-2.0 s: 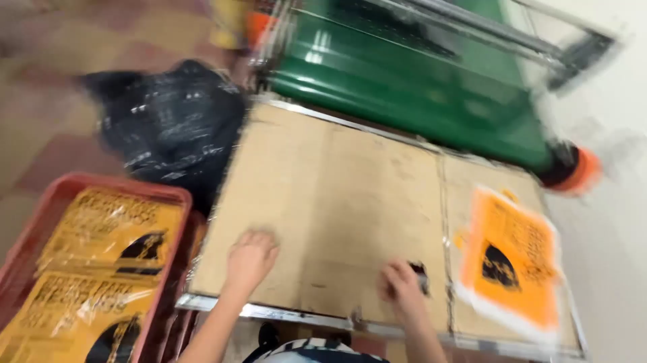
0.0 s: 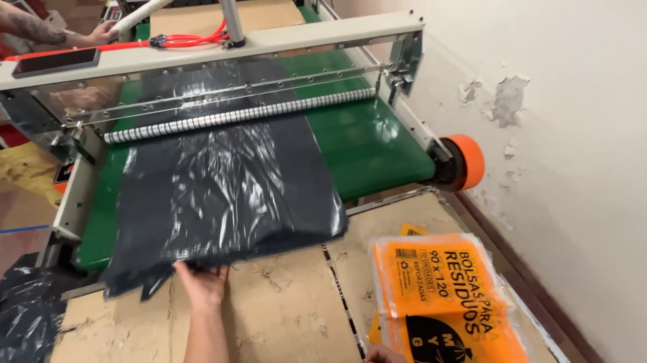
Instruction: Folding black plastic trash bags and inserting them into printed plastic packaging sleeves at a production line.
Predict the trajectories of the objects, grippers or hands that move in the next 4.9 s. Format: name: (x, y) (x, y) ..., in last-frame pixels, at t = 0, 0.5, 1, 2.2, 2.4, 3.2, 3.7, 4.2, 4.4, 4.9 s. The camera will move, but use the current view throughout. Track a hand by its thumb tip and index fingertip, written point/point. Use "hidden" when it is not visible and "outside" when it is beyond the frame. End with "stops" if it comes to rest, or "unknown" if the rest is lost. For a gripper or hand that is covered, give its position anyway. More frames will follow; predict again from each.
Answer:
stack of black trash bags: (224, 182) (210, 263) outside (242, 300) (237, 306) outside (238, 346) (235, 330) stops
left hand: (175, 261)/(197, 250) (135, 340)/(160, 312) outside outside outside outside (110, 325)/(110, 324) (111, 282)/(73, 283) (110, 277)/(94, 292) (66, 310)/(54, 301)

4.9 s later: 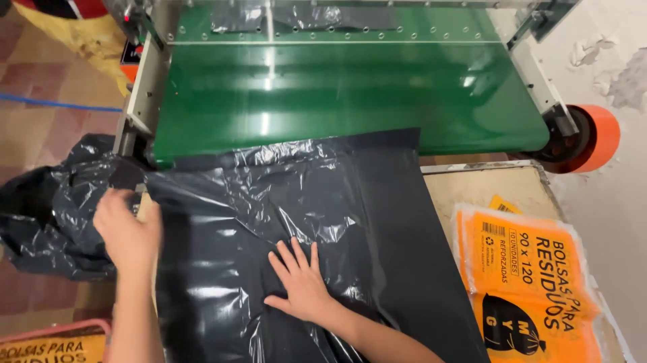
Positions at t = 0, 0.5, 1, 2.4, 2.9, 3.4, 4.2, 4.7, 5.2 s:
stack of black trash bags: (308, 260) (299, 260) (294, 254) (308, 266) (296, 256) (296, 258) (300, 323) (296, 326) (304, 334)
left hand: (157, 206)/(145, 195) (240, 281)/(231, 252) (217, 222)/(190, 208) (183, 219)/(171, 222) (280, 284)/(271, 281) (252, 267)/(240, 235) (154, 302)/(157, 274) (265, 267)/(250, 234) (177, 264)/(166, 255)
right hand: (265, 299)/(269, 255) (331, 244)/(335, 219) (390, 171)/(416, 153) (289, 242)/(292, 232) (266, 238)/(253, 218) (394, 160)/(412, 159) (441, 256)/(435, 255) (335, 255)/(331, 230) (400, 226)/(404, 218)

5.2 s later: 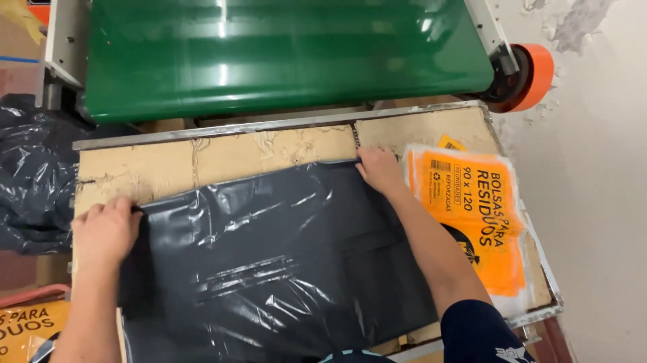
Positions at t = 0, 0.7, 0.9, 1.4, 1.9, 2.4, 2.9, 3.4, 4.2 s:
stack of black trash bags: (273, 267) (256, 279) (255, 287) (263, 286) (265, 285) (263, 284) (288, 321) (328, 278) (413, 326)
left hand: (139, 215)/(126, 208) outside/(138, 338) (248, 306)/(239, 278) (189, 281)/(155, 266) (178, 273)/(141, 250) (186, 352)/(191, 345) (250, 276)/(257, 292) (253, 279)/(249, 283) (431, 328)/(426, 311)
right hand: (358, 164)/(361, 157) (385, 301)/(379, 285) (299, 299)/(298, 270) (355, 245)/(377, 218) (338, 230)/(359, 202) (237, 354)/(237, 310) (299, 355)/(289, 359) (344, 343)/(336, 340) (451, 336)/(447, 305)

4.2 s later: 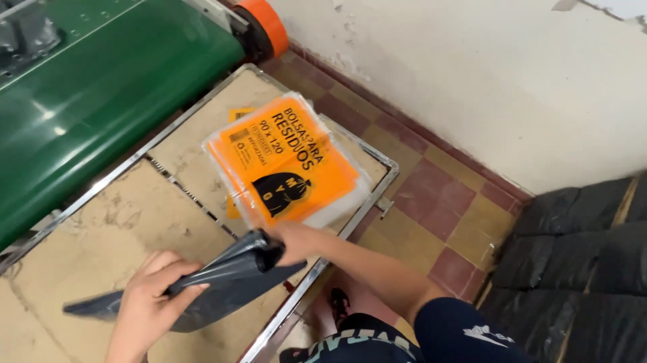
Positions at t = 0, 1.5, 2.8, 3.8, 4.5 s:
stack of black trash bags: (207, 287) (211, 177) (205, 349) outside outside
orange printed packaging sleeve: (285, 163) (111, 271) (93, 317) outside outside
left hand: (204, 280)/(200, 270) (143, 346)/(145, 343) outside outside outside
right hand: (265, 267)/(258, 245) (245, 182)/(266, 167) (214, 288)/(217, 284) (145, 348)/(155, 348) outside

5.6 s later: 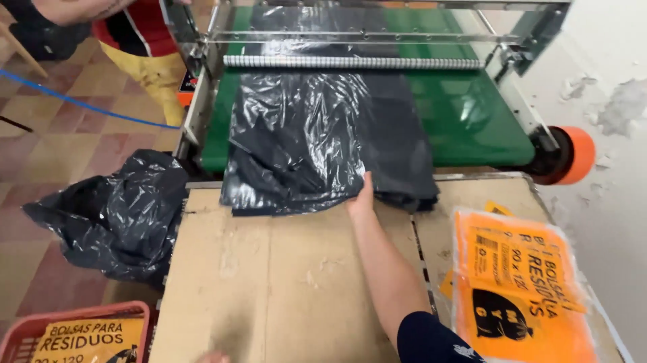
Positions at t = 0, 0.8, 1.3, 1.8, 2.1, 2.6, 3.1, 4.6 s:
stack of black trash bags: (326, 121) outside outside outside outside outside outside (316, 326)
left hand: (228, 347)/(227, 341) outside outside outside outside outside unknown
right hand: (366, 164)/(354, 168) (392, 324)/(401, 316) outside outside outside outside outside outside

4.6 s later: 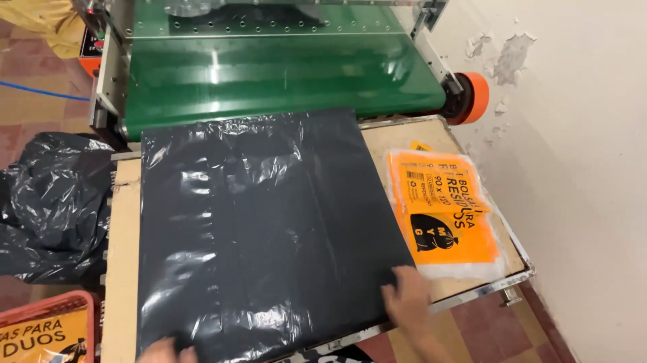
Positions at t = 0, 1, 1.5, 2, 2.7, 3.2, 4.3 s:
stack of black trash bags: (268, 237) (265, 203) (262, 193) (265, 198) (269, 245) (266, 244) (251, 266)
left hand: (191, 349)/(173, 334) (247, 194)/(236, 175) (248, 188)/(236, 172) (241, 188)/(231, 168) (136, 244)/(137, 235) (246, 212)/(237, 187) (152, 331)/(147, 316)
right hand: (388, 285)/(395, 269) (262, 198)/(259, 174) (336, 122)/(352, 117) (347, 131)/(353, 124) (383, 184)/(373, 184) (301, 208)/(297, 182) (388, 250)/(385, 250)

